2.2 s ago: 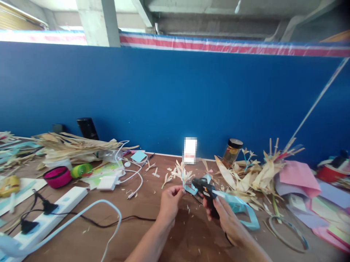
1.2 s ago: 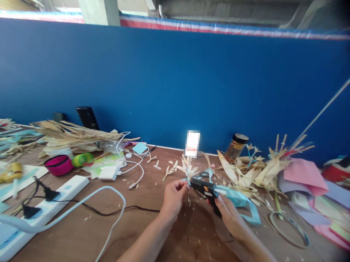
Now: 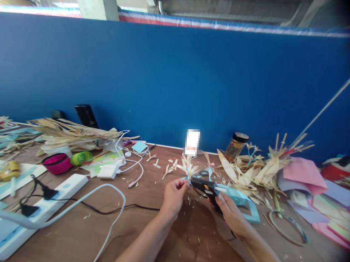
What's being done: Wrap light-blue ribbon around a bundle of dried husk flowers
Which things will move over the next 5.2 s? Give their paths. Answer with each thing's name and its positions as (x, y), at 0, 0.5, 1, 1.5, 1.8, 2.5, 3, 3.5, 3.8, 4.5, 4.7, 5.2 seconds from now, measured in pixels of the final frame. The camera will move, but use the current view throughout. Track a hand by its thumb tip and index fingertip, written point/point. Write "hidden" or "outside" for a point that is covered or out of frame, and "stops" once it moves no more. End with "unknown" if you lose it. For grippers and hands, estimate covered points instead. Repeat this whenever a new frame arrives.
black hot glue gun: (207, 188) (208, 188) (210, 187) (209, 187) (210, 188) (221, 181) (209, 187) (208, 188) (206, 191) (209, 187) stops
long light-blue ribbon: (235, 195) (236, 195) (237, 195) (237, 196) (238, 196) (231, 210) (237, 196) stops
right hand: (216, 195)/(208, 194) (217, 195)/(209, 194) (219, 194)/(210, 194) (218, 194)/(210, 196) (217, 194)/(210, 197) (224, 191)/(214, 188) (220, 192)/(206, 195) (217, 193)/(205, 197) (217, 196)/(208, 203) (221, 192)/(209, 200) stops

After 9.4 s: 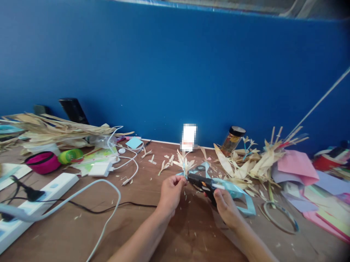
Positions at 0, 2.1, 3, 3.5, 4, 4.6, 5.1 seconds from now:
black hot glue gun: (204, 185) (212, 177) (203, 178) stops
long light-blue ribbon: (233, 188) (212, 193) (218, 207) stops
right hand: (216, 189)/(205, 196) (216, 190)/(211, 189) (202, 183)/(202, 185) (200, 186)/(200, 185) (199, 184)/(199, 182) (201, 183)/(199, 180) (201, 185)/(201, 185)

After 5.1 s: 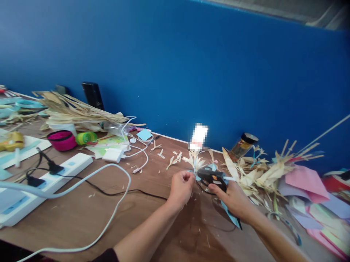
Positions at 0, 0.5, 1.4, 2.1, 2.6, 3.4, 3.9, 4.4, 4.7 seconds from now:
black hot glue gun: (213, 178) (213, 179) hidden (214, 180) (230, 189) (261, 217) stops
long light-blue ribbon: (229, 210) (229, 211) (228, 209) (228, 211) (224, 197) (238, 181) (235, 179) stops
left hand: (196, 175)/(196, 179) (196, 176)/(197, 179) (196, 176)/(196, 179) (196, 176)/(197, 180) (195, 176)/(196, 178) (200, 177)/(200, 180) (200, 178)/(200, 181) (200, 181)/(200, 184) (198, 181)/(199, 186)

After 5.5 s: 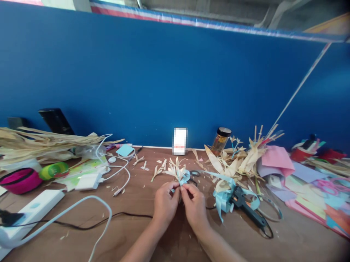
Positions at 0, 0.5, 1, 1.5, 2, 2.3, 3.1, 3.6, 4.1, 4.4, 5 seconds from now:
bundle of dried husk flowers: (177, 172) (179, 172) (179, 172) (180, 172) (180, 174) (180, 176) (171, 162) (154, 160) (156, 161) (175, 168) (181, 172)
long light-blue ribbon: (215, 175) (216, 175) (216, 175) (216, 174) (216, 175) (216, 176) (181, 182) (190, 168) (202, 148) (213, 173) (213, 173)
left hand: (180, 187)/(184, 187) (180, 186)/(184, 189) (181, 184)/(182, 184) (183, 185)/(183, 182) (182, 186)/(183, 185) (181, 186)/(182, 189) (169, 180)/(168, 185) (155, 172)/(154, 176) (160, 176)/(159, 180) (178, 184)/(178, 188) (184, 187)/(184, 192)
right hand: (183, 188)/(179, 187) (182, 188)/(180, 186) (183, 188)/(180, 186) (183, 187)/(181, 186) (185, 187)/(182, 189) (185, 188)/(181, 190) (181, 192)/(177, 188) (215, 169)/(212, 167) (212, 145)/(207, 141) (200, 169)/(193, 169) (189, 185)/(184, 188)

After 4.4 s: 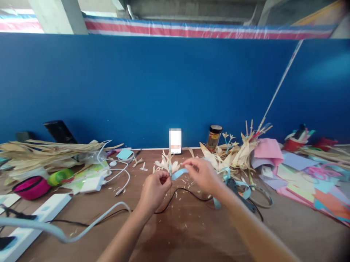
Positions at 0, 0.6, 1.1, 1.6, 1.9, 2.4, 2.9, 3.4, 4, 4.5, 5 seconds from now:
bundle of dried husk flowers: (168, 165) (174, 168) (175, 170) (175, 169) (176, 169) (174, 170) (180, 167) (182, 166) (180, 166) stops
left hand: (171, 179)/(171, 182) (176, 181)/(177, 186) (177, 184)/(178, 186) (178, 182)/(180, 183) (179, 183)/(182, 180) (179, 182)/(180, 181) (179, 184)/(187, 180) (178, 184)/(189, 178) (181, 181)/(182, 186) (180, 184)/(181, 188) (181, 184)/(180, 186)
right hand: (189, 164)/(183, 165) (181, 179)/(177, 182) (182, 184)/(179, 187) (182, 183)/(177, 185) (183, 182)/(178, 182) (182, 182)/(178, 182) (184, 180)/(182, 181) (185, 179)/(184, 182) (183, 178)/(183, 182) (182, 180)/(182, 184) (183, 181)/(182, 184)

